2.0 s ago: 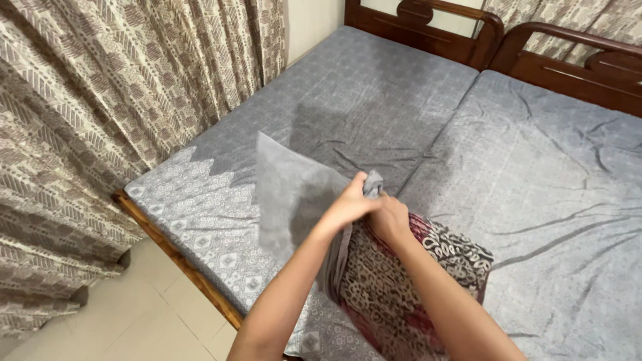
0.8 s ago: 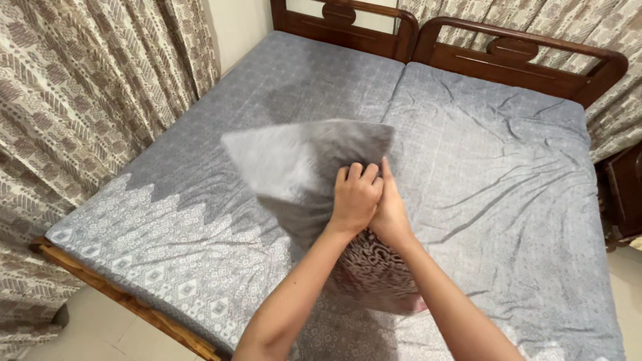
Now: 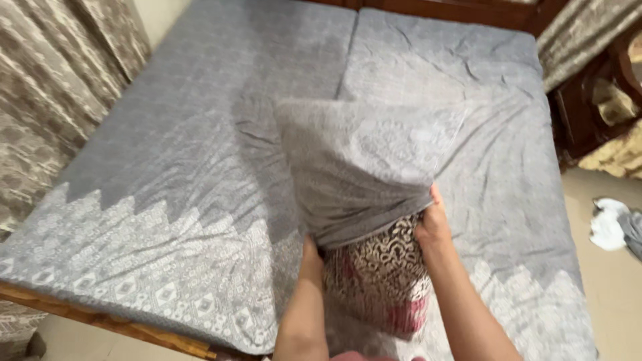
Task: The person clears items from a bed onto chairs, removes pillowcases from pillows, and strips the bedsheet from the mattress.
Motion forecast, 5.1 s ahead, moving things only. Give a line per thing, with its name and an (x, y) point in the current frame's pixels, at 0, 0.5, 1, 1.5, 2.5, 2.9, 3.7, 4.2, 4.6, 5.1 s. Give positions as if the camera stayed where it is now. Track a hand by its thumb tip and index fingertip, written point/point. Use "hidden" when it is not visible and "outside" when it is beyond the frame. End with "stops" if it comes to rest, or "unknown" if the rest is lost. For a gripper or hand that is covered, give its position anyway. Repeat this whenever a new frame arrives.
grey patterned pillowcase: (366, 165) (431, 116) (416, 147) (415, 141) (400, 115) (395, 159) (406, 57) outside (462, 71) (553, 92)
black, white and maroon patterned pillow: (373, 246) (412, 214) (389, 222) (376, 226) (369, 215) (368, 219) (379, 210) (407, 165) (395, 162) (356, 168)
left hand: (307, 228)/(323, 227) (323, 174)/(335, 187) (322, 178)/(331, 187) (303, 176)/(315, 183) (276, 135)/(293, 143) (277, 143)/(294, 136) outside outside outside (368, 179)/(370, 131)
right hand: (425, 187)/(419, 177) (531, 162)/(520, 144) (491, 215)/(482, 202) (530, 170)/(488, 167) (521, 146)/(489, 147) (535, 147)/(505, 138) outside outside (447, 10)/outside outside

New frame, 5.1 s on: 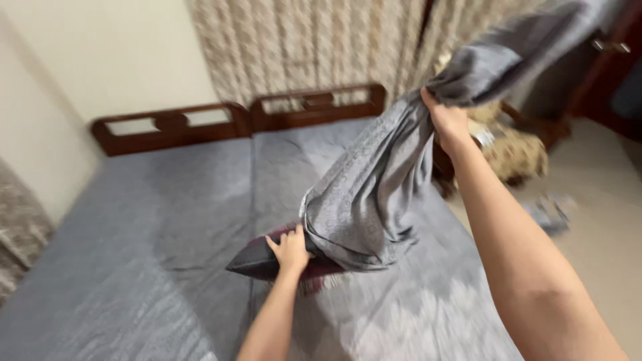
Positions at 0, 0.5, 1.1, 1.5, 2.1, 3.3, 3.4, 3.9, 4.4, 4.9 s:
grey patterned pillowcase: (396, 160) (481, 279) outside outside outside (562, 208) stops
black, white and maroon patterned pillow: (301, 256) (373, 321) (373, 321) (373, 321) (373, 321) (373, 321) (373, 321) (373, 321) (367, 310) (472, 359)
left hand: (313, 260)/(299, 221) (443, 275)/(450, 270) outside outside outside (509, 299)/(507, 297) (489, 304)/(487, 302) outside (350, 352)/(309, 352) outside
right hand: (425, 87)/(435, 84) (534, 231)/(504, 229) outside outside outside (601, 236)/(586, 235) (577, 239)/(562, 237) (464, 296)/(453, 296) (424, 324)/(435, 315) (525, 353)/(525, 349)

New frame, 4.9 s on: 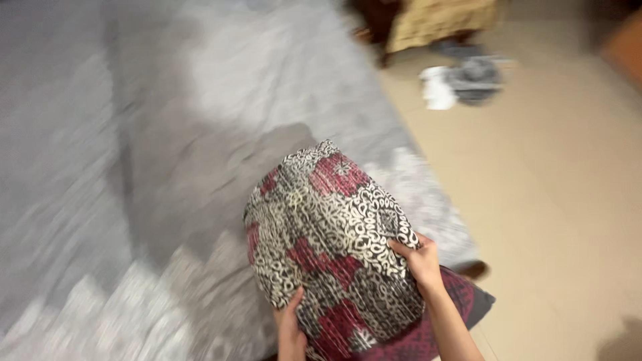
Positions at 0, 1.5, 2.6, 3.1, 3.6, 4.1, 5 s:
black, white and maroon patterned pillow: (341, 256) outside hidden hidden hidden hidden hidden
left hand: (302, 287)/(273, 306) outside outside outside outside outside outside

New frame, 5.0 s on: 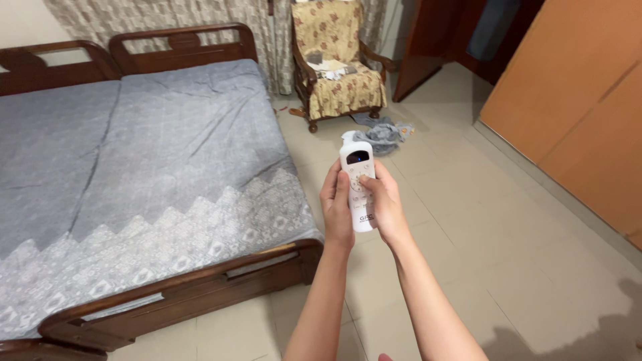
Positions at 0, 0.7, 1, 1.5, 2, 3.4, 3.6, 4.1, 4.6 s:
white remote control: (360, 187) (417, 198) (464, 202) outside outside hidden hidden hidden hidden
left hand: (343, 173)/(350, 157) (401, 181)/(415, 171) (448, 185)/(463, 181) (616, 332)/(619, 333) (565, 320)/(566, 321) (325, 167)/(321, 167) (311, 142)/(309, 141) (334, 46)/(334, 45) outside
right hand: (365, 180)/(355, 165) (420, 191)/(417, 180) (450, 206)/(485, 184) outside outside (404, 163)/(401, 159) (388, 131)/(384, 128) (401, 43)/(399, 42) outside

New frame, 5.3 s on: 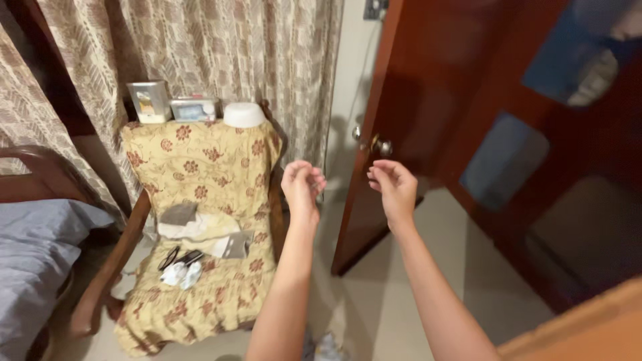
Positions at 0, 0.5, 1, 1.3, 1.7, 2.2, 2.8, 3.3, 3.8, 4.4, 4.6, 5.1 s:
left hand: (307, 163)/(306, 162) (289, 122)/(289, 118) (288, 101)/(287, 91) (287, 104)/(287, 93) (286, 97)/(285, 85) (274, 82)/(271, 72) (242, 132)/(242, 133) (169, 244)/(167, 240) outside unknown
right hand: (378, 165)/(375, 160) (321, 121)/(328, 104) (315, 90)/(316, 84) (321, 92)/(321, 89) (325, 83)/(340, 73) (296, 85)/(296, 78) (277, 129)/(271, 123) (229, 201)/(218, 196) outside outside unknown

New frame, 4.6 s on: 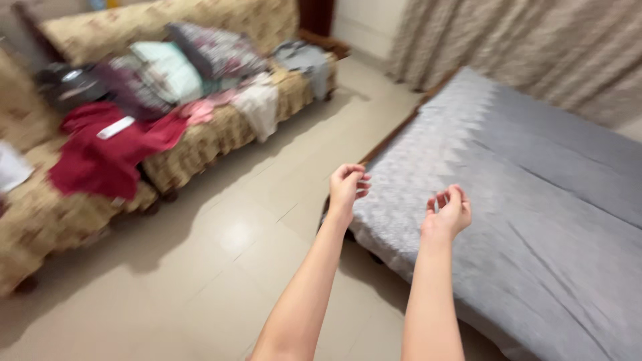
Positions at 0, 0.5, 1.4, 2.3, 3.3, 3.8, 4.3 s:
left hand: (358, 176)/(361, 171) (325, 97)/(327, 94) outside/(387, 4) outside outside outside (511, 31)/(514, 35)
right hand: (451, 190)/(456, 189) (403, 99)/(405, 97) (433, 32)/(427, 31) outside (556, 7)/(558, 3) (553, 18)/(557, 18) (529, 45)/(530, 55)

